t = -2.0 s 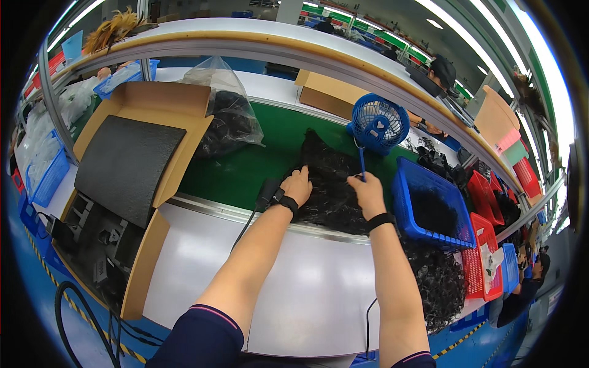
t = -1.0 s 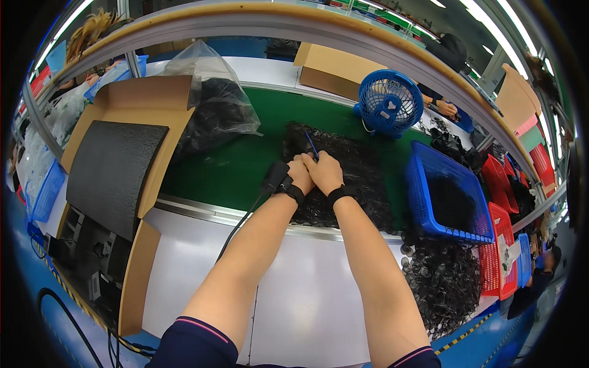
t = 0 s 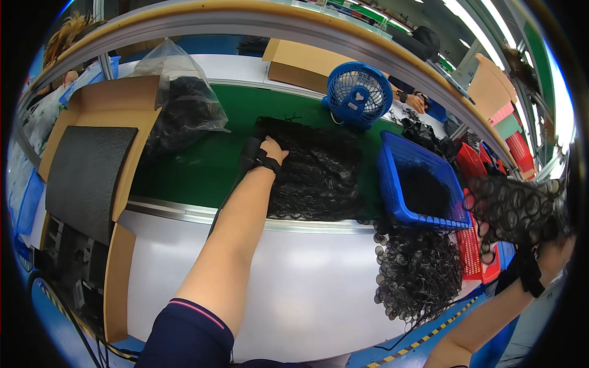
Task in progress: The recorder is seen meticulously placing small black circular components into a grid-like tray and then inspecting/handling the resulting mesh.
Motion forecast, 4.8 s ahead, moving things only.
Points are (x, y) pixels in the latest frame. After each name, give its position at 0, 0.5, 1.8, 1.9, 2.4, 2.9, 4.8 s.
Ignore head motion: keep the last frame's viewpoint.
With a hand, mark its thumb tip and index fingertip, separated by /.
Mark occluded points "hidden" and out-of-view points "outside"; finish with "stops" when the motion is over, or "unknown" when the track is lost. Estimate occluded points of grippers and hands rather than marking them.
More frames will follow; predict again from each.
blue stick tool: (434, 182) (480, 275) (479, 336) (484, 332) (483, 335) (266, 342) (394, 245)
black mesh sheet with rings: (515, 210) (374, 330) outside outside (436, 304) (321, 292) (321, 294)
left hand: (288, 152)/(265, 136) (344, 229)/(340, 175) (355, 354)/(359, 343) (354, 339)/(356, 335) (416, 247)/(423, 241) (260, 247)/(266, 247) (262, 255)/(264, 251)
right hand: (558, 204)/(554, 196) (439, 301)/(431, 305) (439, 365)/(431, 362) (444, 360)/(436, 355) (454, 334)/(457, 326) (270, 348)/(290, 319) (390, 254)/(395, 250)

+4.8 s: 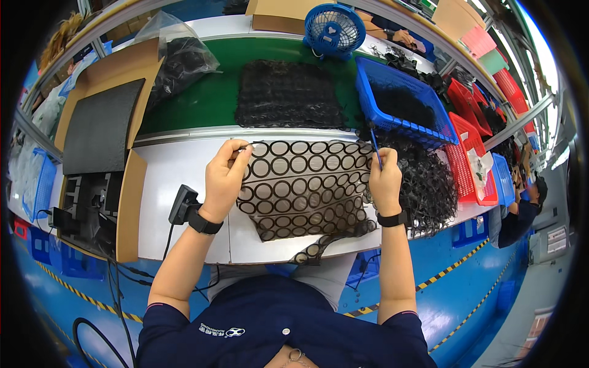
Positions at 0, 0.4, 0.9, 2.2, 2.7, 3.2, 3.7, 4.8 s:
blue stick tool: (375, 147) (351, 135) (385, 215) (406, 214) (378, 237) (378, 222) (377, 225) (379, 213)
left hand: (250, 149)/(252, 147) (257, 137)/(253, 127) (308, 260)/(300, 252) (241, 236)/(246, 234) (238, 256)/(249, 253) (251, 210)/(242, 201) (243, 215)/(237, 200) (242, 220)/(240, 220)
right hand: (372, 156)/(377, 152) (355, 148)/(359, 143) (368, 226)/(374, 220) (382, 221)/(382, 218) (374, 244)/(370, 241) (370, 231)/(375, 234) (367, 236)/(373, 240) (368, 219)/(371, 222)

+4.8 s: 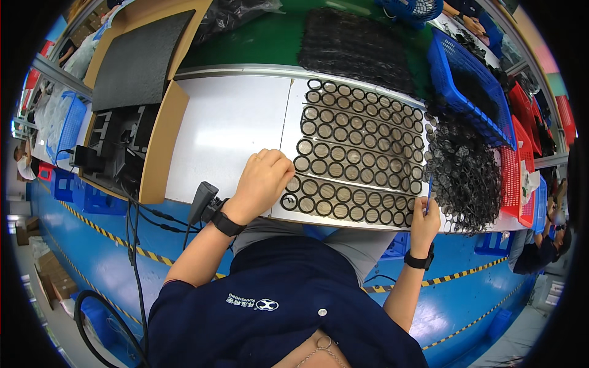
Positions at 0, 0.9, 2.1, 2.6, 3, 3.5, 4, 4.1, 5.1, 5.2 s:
blue stick tool: (429, 196) (452, 243) (417, 250) (417, 251) (443, 241) (429, 212) (443, 214) (440, 217) (419, 236) (419, 236)
black mesh sheet with rings: (357, 155) (363, 156) (370, 154) stops
left hand: (291, 172)/(289, 171) (308, 202)/(314, 194) (380, 233)/(398, 220) (380, 233)/(397, 221) (383, 234)/(398, 221) (386, 211)/(399, 193) (392, 205)/(405, 187) (393, 204)/(405, 186) (382, 215)/(397, 203) (382, 215)/(397, 204)
right hand: (418, 199)/(419, 203) (457, 231)/(438, 216) (405, 230)/(409, 224) (405, 231)/(408, 224) (444, 218)/(450, 210) (418, 191)/(419, 184) (433, 194)/(428, 189) (430, 195)/(429, 189) (408, 215)/(408, 208) (408, 215)/(409, 208)

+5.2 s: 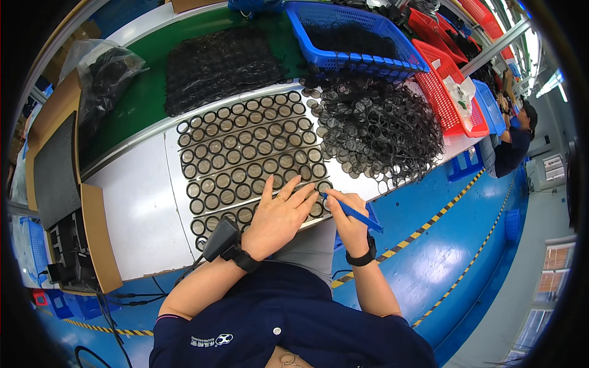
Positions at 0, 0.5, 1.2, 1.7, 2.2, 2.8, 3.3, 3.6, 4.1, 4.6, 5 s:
blue stick tool: (352, 213) (352, 213) (381, 193) (347, 187) (383, 168) (345, 164) (339, 171) (349, 171) (258, 239) (276, 209) (292, 181)
left hand: (303, 212)/(313, 194) (303, 212)/(314, 195) (303, 210)/(313, 191) (300, 198)/(307, 179) (302, 197)/(309, 178) (305, 191)/(308, 169) (305, 191)/(307, 169) (304, 188)/(310, 170) (353, 224)/(342, 187) (320, 254)/(365, 221) (320, 248)/(319, 234)
right hand: (328, 199)/(327, 192) (328, 200)/(327, 192) (362, 171)/(366, 160) (321, 177)/(320, 169) (358, 149)/(358, 141) (320, 157)/(316, 154) (335, 147)/(338, 137) (343, 147)/(346, 136) (251, 210)/(247, 197) (253, 219)/(243, 199) (279, 168)/(279, 153)

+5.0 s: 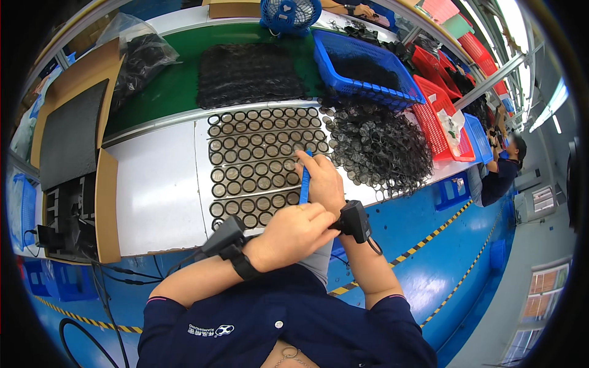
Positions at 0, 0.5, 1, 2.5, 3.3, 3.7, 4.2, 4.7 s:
blue stick tool: (306, 180) (347, 184) (347, 228) (382, 203) (346, 212) (362, 200) (341, 191) (341, 192)
left hand: (330, 233)/(331, 219) (335, 247)/(337, 232) (304, 232)/(314, 214) (305, 226)/(313, 209) (306, 222)/(312, 203) (306, 219)/(311, 200) (304, 201)/(305, 183) (303, 200)/(306, 182)
right hand: (295, 167)/(297, 155) (324, 169)/(322, 164) (325, 216)/(326, 209) (357, 185)/(357, 178) (322, 201)/(321, 196) (353, 178)/(355, 168) (319, 182)/(317, 176) (318, 183)/(317, 177)

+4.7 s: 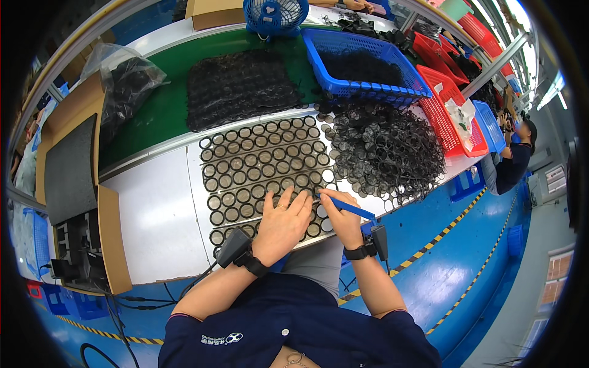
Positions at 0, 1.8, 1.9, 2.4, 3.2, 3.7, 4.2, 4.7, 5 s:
blue stick tool: (347, 206) (328, 226) (367, 200) (344, 191) (343, 192) (325, 209) (350, 224) (348, 249) (342, 251)
right hand: (322, 198)/(321, 192) (321, 198)/(322, 190) (347, 184)/(348, 178) (321, 183)/(319, 177) (320, 183)/(317, 178) (318, 185)/(317, 176) (328, 207)/(329, 197) (323, 235)/(322, 228) (317, 239)/(316, 232)

